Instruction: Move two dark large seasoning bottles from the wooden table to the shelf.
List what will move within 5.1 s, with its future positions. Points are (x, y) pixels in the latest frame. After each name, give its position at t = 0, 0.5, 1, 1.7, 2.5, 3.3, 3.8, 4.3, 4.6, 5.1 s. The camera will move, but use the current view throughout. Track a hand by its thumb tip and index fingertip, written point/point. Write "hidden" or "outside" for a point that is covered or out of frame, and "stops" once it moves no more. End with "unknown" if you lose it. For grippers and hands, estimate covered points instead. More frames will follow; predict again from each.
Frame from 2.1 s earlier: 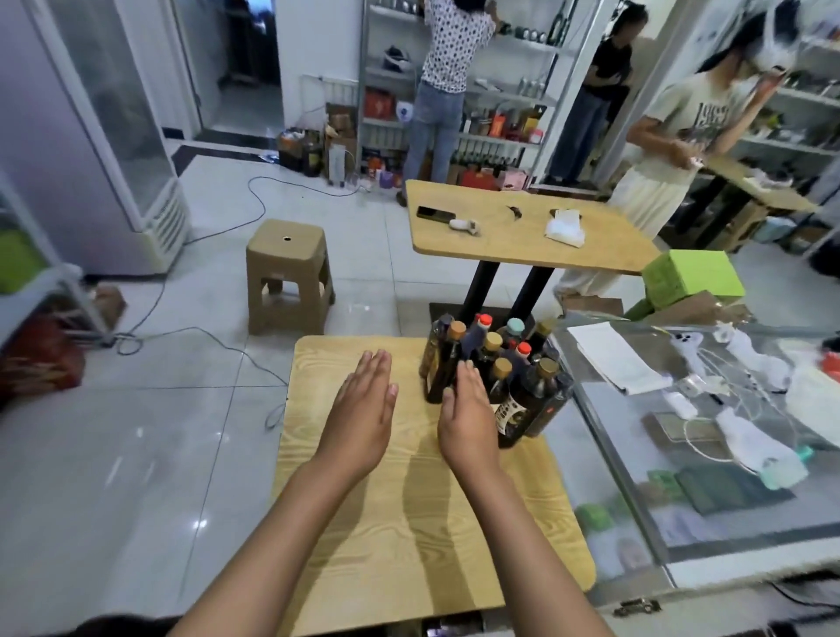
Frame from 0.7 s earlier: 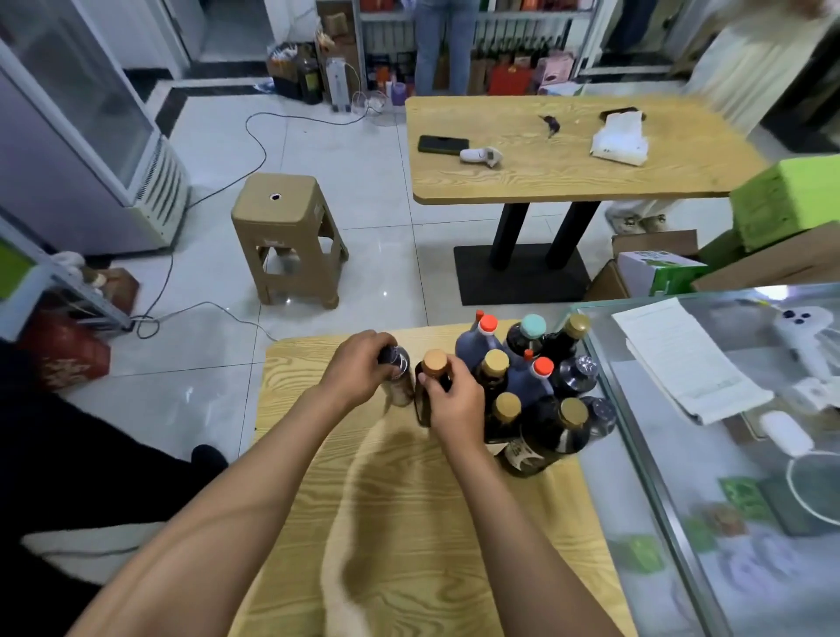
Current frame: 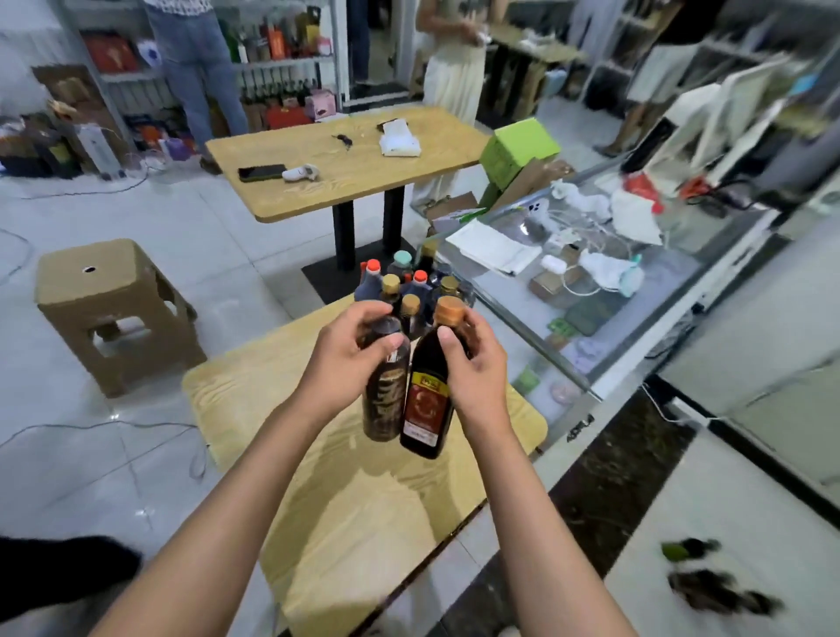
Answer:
slim dark bottle with grey cap: (385, 382) (752, 478) outside outside hidden hidden hidden hidden hidden hidden
dark bottle with red and yellow label: (430, 384) (825, 522) outside hidden hidden hidden hidden hidden hidden hidden
left hand: (399, 337)/(396, 310) outside unknown
right hand: (444, 330)/(450, 309) outside unknown

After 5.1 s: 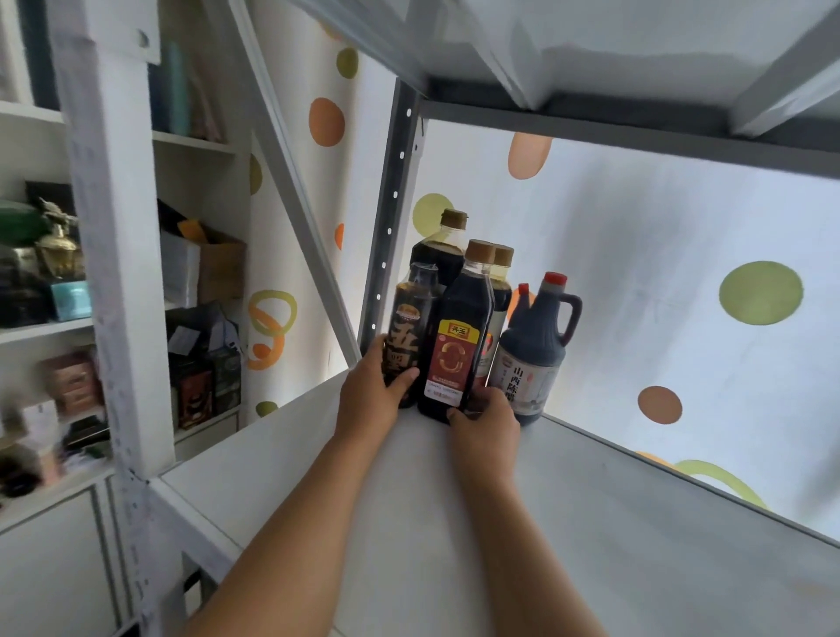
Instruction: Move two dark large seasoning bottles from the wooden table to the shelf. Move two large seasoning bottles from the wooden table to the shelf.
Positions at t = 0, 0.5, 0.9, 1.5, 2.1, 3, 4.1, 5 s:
dark bottle with red and yellow label: (459, 336) (466, 317) stops
left hand: (416, 368)/(394, 337) (396, 408)/(369, 381) (395, 495)/(379, 453) unknown
right hand: (456, 412)/(466, 395) (464, 430)/(460, 411) (434, 474)/(465, 444) outside unknown

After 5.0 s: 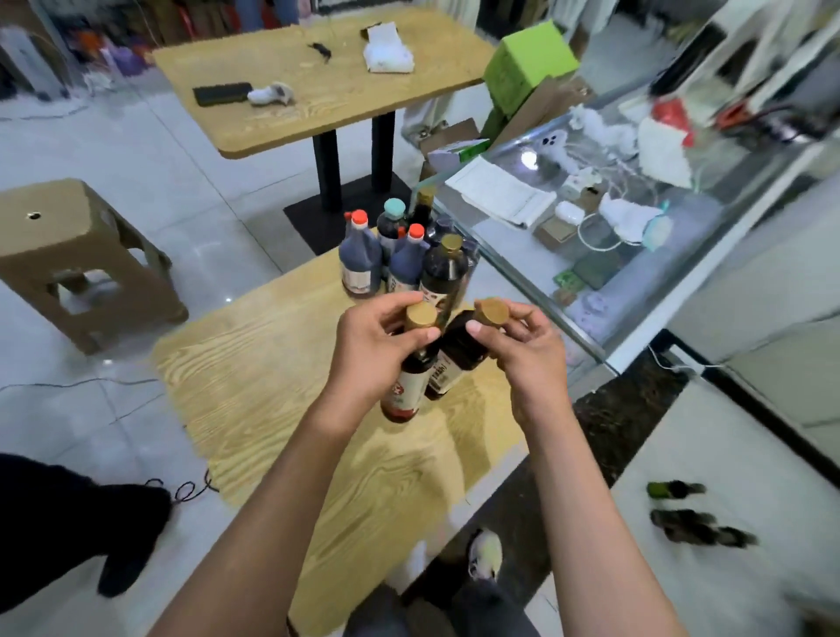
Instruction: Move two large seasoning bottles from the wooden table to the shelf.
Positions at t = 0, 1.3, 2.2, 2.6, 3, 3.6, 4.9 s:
gold-capped bottle with red and white label: (409, 368) outside hidden hidden hidden hidden hidden
square dark bottle with cream label: (458, 352) outside hidden hidden hidden hidden hidden

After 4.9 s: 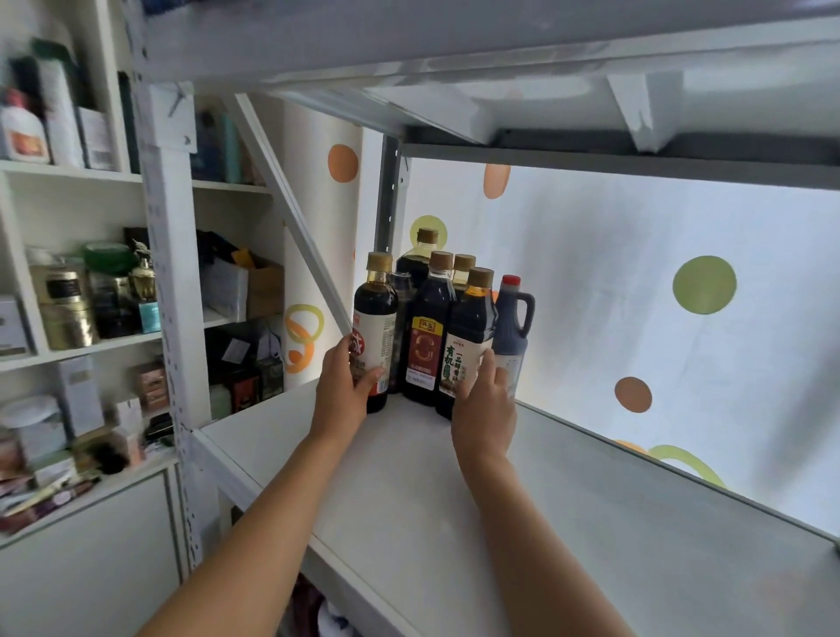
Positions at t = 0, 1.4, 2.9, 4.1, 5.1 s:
gold-capped bottle with red and white label: (373, 335) (374, 314) stops
left hand: (381, 368)/(356, 332) (329, 555)/(342, 508) unknown
right hand: (464, 382)/(488, 351) (417, 549)/(434, 513) unknown

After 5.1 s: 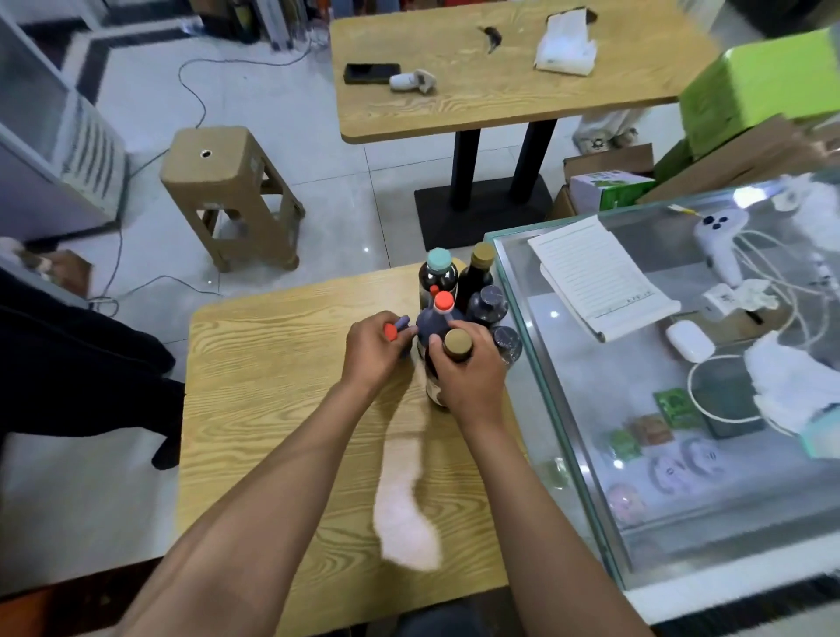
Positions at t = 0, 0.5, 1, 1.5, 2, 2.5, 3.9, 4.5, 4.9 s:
dark vinegar jug with red cap: (398, 339) (370, 499) outside hidden hidden hidden hidden hidden hidden
large dark bottle with bronze cap: (448, 368) (441, 520) outside hidden hidden hidden hidden hidden hidden
left hand: (414, 327)/(403, 336) (392, 468)/(364, 487) outside unknown
right hand: (432, 337)/(443, 327) (444, 482)/(451, 495) outside unknown

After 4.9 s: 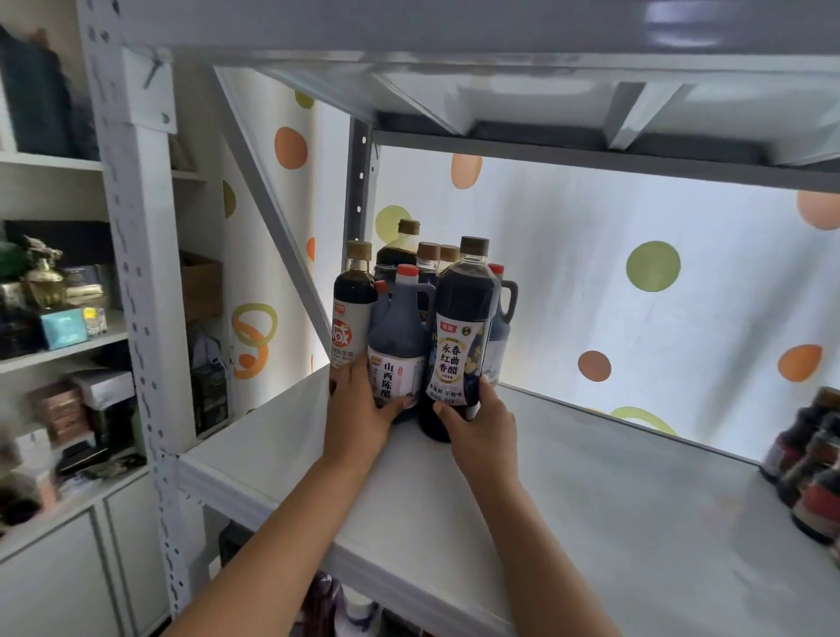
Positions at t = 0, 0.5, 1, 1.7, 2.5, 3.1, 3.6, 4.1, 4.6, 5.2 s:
left hand: (414, 395)/(371, 347) (394, 408)/(364, 392) (398, 559)/(387, 504) unknown
right hand: (440, 406)/(462, 373) (444, 432)/(480, 402) (466, 529)/(475, 488) unknown

